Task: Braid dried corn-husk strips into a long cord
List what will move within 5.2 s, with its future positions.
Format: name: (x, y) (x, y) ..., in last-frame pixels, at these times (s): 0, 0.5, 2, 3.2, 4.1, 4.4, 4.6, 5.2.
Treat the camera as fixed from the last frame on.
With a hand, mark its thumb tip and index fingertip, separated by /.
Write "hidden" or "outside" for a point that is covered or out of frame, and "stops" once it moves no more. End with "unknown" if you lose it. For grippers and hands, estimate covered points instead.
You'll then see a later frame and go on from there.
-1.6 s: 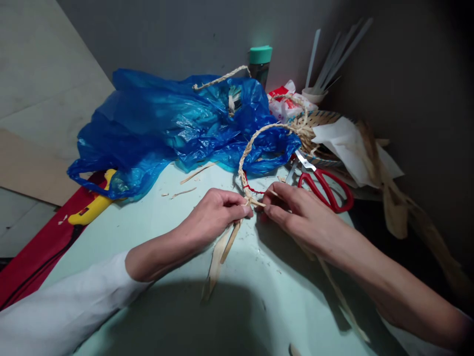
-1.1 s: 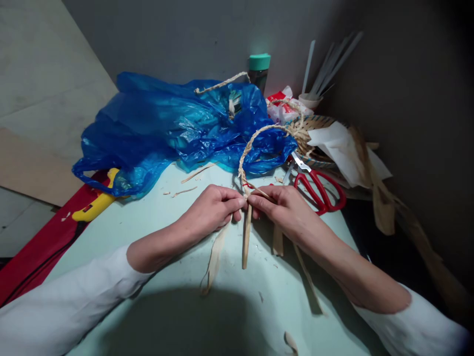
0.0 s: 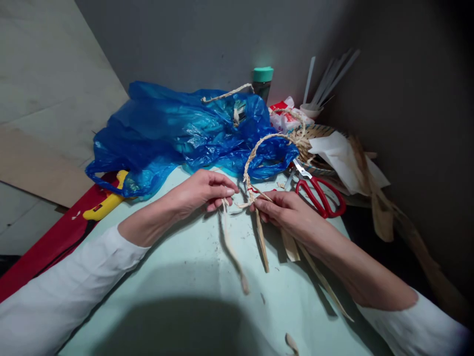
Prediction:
left hand: (237, 193)/(240, 193) (246, 204)/(255, 198) (246, 206)/(242, 212) (246, 213)/(255, 191) (253, 209)/(247, 210) (249, 208)/(245, 213) (249, 208)/(245, 215) (251, 212)/(245, 210)
right hand: (254, 202)/(263, 218) (248, 203)/(262, 219) (250, 200)/(251, 221) (246, 202)/(263, 219) (251, 207)/(252, 201) (260, 211)/(262, 223) (262, 214)/(266, 228) (250, 236)/(240, 235)

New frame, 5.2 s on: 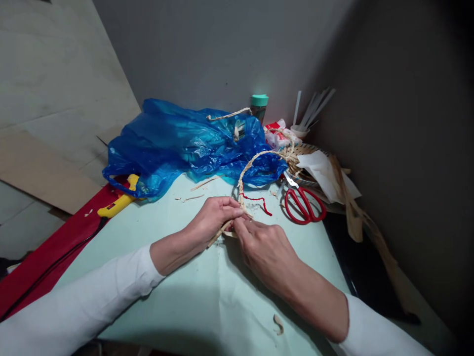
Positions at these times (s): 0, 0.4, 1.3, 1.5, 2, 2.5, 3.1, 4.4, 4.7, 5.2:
left hand: (247, 212)/(242, 212) (244, 215)/(245, 212) (236, 213)/(234, 220) (240, 221)/(240, 225) (244, 213)/(240, 218) (239, 217)/(243, 224) (241, 217)/(239, 227) (232, 218)/(235, 228) (238, 233)/(241, 239) (246, 217)/(244, 218)
right hand: (246, 234)/(237, 234) (242, 208)/(242, 217) (242, 212)/(242, 227) (243, 214)/(251, 228) (241, 211)/(243, 223) (251, 217)/(249, 226) (246, 226)/(240, 227) (241, 217)/(247, 229) (239, 216)/(245, 225) (236, 217)/(242, 226)

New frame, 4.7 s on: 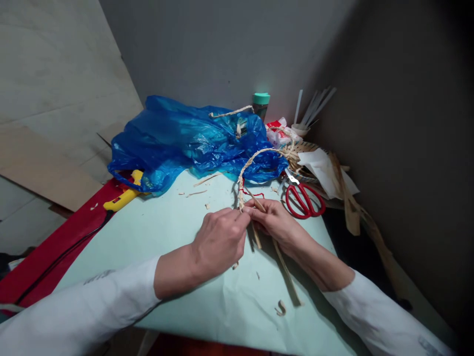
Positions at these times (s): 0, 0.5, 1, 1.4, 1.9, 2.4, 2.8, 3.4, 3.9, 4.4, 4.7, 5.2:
left hand: (241, 226)/(244, 232) (249, 210)/(247, 212) (243, 216)/(241, 222) (245, 212)/(244, 221) (245, 213)/(248, 225) (242, 219)/(243, 231) (252, 237)/(249, 247) (250, 212)/(248, 218) (247, 212)/(246, 219) (247, 208)/(246, 217) (246, 211)/(250, 215) (246, 212)/(248, 212)
right hand: (242, 209)/(248, 218) (240, 210)/(246, 219) (255, 214)/(259, 225) (246, 232)/(238, 223) (243, 209)/(247, 227) (244, 212)/(253, 228) (243, 209)/(245, 219) (244, 216)/(246, 229) (250, 211)/(257, 218) (251, 210)/(255, 227) (247, 208)/(256, 216) (247, 207)/(252, 218)

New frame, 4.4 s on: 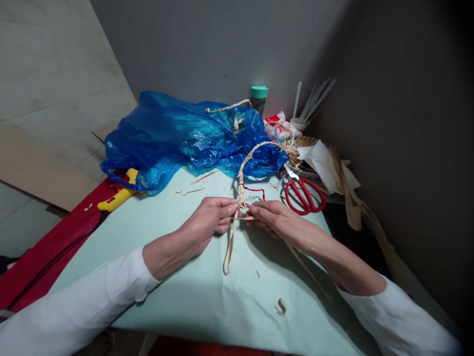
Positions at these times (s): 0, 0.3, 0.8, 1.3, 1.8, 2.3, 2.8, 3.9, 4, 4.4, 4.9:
left hand: (245, 206)/(245, 214) (244, 208)/(249, 212) (244, 209)/(246, 210) (248, 209)/(243, 212) (243, 213)/(243, 214) (243, 213)/(242, 214) (244, 213)/(241, 210) (251, 228)/(243, 243) (241, 209)/(238, 219) (248, 210)/(245, 217) (248, 214)/(241, 221)
right hand: (249, 207)/(254, 225) (245, 206)/(254, 214) (245, 204)/(251, 215) (251, 213)/(260, 221) (249, 215)/(251, 221) (246, 225)/(239, 227) (260, 192)/(258, 206) (240, 210)/(245, 224) (243, 207)/(245, 223) (243, 217)/(248, 228) (247, 219)/(245, 215)

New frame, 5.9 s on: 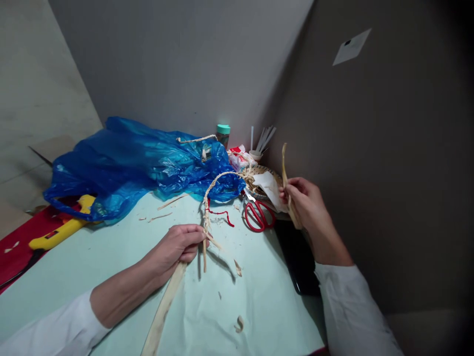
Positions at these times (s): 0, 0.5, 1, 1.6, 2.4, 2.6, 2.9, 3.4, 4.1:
dried corn-husk strip: (287, 192) (226, 229) (238, 296) (209, 309) (213, 307) (238, 300) (243, 298) (251, 294) (245, 304)
left hand: (212, 234)/(208, 241) (212, 235)/(209, 237) (211, 233)/(213, 239) (211, 235)/(208, 240) (210, 237)/(206, 248) (208, 239)/(206, 248) (208, 238)/(209, 243) (210, 241)/(210, 242) (211, 259)/(215, 264)
right hand: (286, 187)/(284, 185) (216, 229)/(224, 235) (225, 262)/(235, 281) (215, 258)/(238, 276) (214, 240)/(224, 253) (204, 251)/(209, 266) (206, 251)/(207, 259) (204, 238)/(209, 252) (206, 237)/(203, 247)

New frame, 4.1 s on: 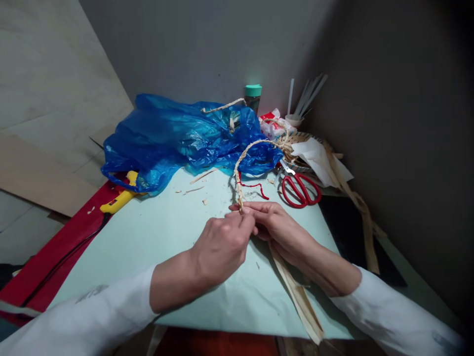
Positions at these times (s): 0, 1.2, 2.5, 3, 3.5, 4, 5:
dried corn-husk strip: (287, 279) (298, 291) (225, 270) (175, 232) (203, 260) (200, 266) (198, 261)
left hand: (247, 231)/(251, 237) (244, 217)/(242, 225) (234, 210)/(233, 220) (243, 217)/(241, 229) (248, 214)/(247, 217) (245, 218)/(239, 220) (246, 213)/(235, 214)
right hand: (241, 209)/(238, 219) (247, 222)/(254, 235) (241, 211)/(247, 234) (239, 217)/(237, 231) (241, 213)/(243, 234) (239, 219)/(235, 223) (358, 193)/(356, 196)

